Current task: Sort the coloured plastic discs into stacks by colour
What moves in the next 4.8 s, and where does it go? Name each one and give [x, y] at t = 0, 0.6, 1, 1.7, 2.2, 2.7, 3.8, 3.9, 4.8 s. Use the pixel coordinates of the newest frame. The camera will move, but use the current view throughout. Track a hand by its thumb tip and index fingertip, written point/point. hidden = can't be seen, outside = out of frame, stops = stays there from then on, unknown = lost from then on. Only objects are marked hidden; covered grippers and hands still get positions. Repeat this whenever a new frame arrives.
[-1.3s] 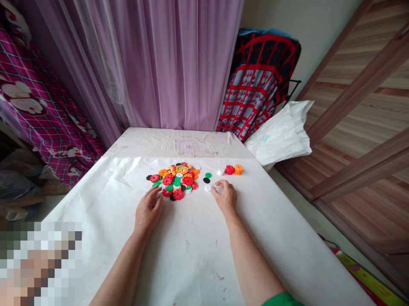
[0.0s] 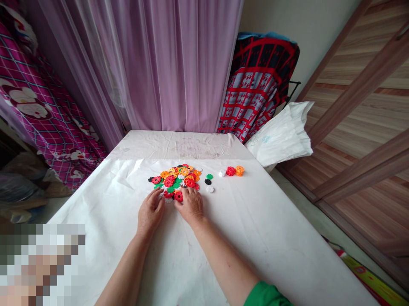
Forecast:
red plastic disc: [178, 196] [194, 198] [223, 194] stops
pile of mixed coloured plastic discs: [176, 180] [176, 180] [176, 180] [176, 180] [176, 180] [176, 180] [177, 189] [177, 189] [181, 191]
left hand: [161, 198]/[164, 190] [161, 198]/[164, 191] [161, 197]/[164, 191] [160, 204]/[164, 197] [158, 210]/[164, 205] [158, 209]/[164, 204] [176, 198]/[177, 186] [174, 195]/[175, 183] [179, 192]/[182, 183]
right hand: [177, 199]/[179, 192] [199, 197]/[193, 193] [225, 192]/[224, 191] [226, 196]/[224, 196] [218, 209]/[215, 209] [217, 208]/[214, 208] [182, 189]/[181, 180] [187, 190]/[184, 182] [197, 194]/[193, 189]

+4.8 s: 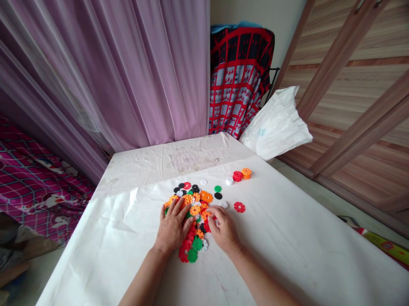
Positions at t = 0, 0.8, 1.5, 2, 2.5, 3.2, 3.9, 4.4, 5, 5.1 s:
orange plastic disc: hidden hidden hidden [181, 232] [181, 232] [181, 228] [232, 192] [230, 194] stops
pile of mixed coloured plastic discs: [193, 218] [191, 217] [190, 223] stops
left hand: [190, 218]/[190, 205] [182, 234]/[180, 218] [172, 256]/[173, 243] [154, 240]/[152, 228] [156, 240]/[155, 229] stops
right hand: [212, 216]/[205, 211] [208, 214]/[201, 210] [199, 239]/[192, 239] [183, 237]/[178, 227] [182, 237]/[178, 227] [181, 234]/[178, 224] [230, 194]/[231, 185] [230, 196]/[231, 187] [244, 207]/[241, 205] [243, 206]/[238, 203]

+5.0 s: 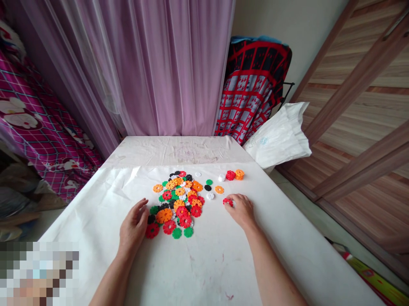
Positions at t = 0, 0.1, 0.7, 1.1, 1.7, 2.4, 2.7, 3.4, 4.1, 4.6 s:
red plastic disc: [196, 211] [196, 211] [197, 213] [216, 200] [228, 202] stops
orange plastic disc: [193, 200] [193, 200] [193, 200] [193, 200] [193, 200] [193, 200] [193, 200] [200, 209] [219, 188] [219, 188]
right hand: [229, 203]/[227, 201] [228, 201]/[225, 198] [197, 217]/[196, 211] [215, 205]/[216, 199] [227, 204]/[228, 201] [228, 204]/[228, 201] [203, 206]/[204, 202] [198, 212]/[197, 206] [217, 191]/[218, 185] [219, 189]/[218, 185]

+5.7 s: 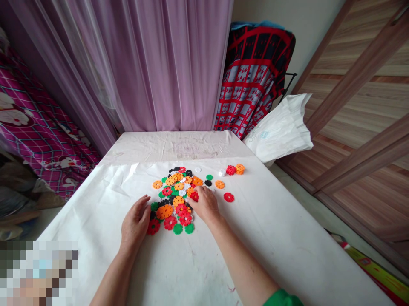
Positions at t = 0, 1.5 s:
red plastic disc: [194, 196] [229, 195]
right hand: [190, 199]/[194, 192] [229, 199]/[229, 191]

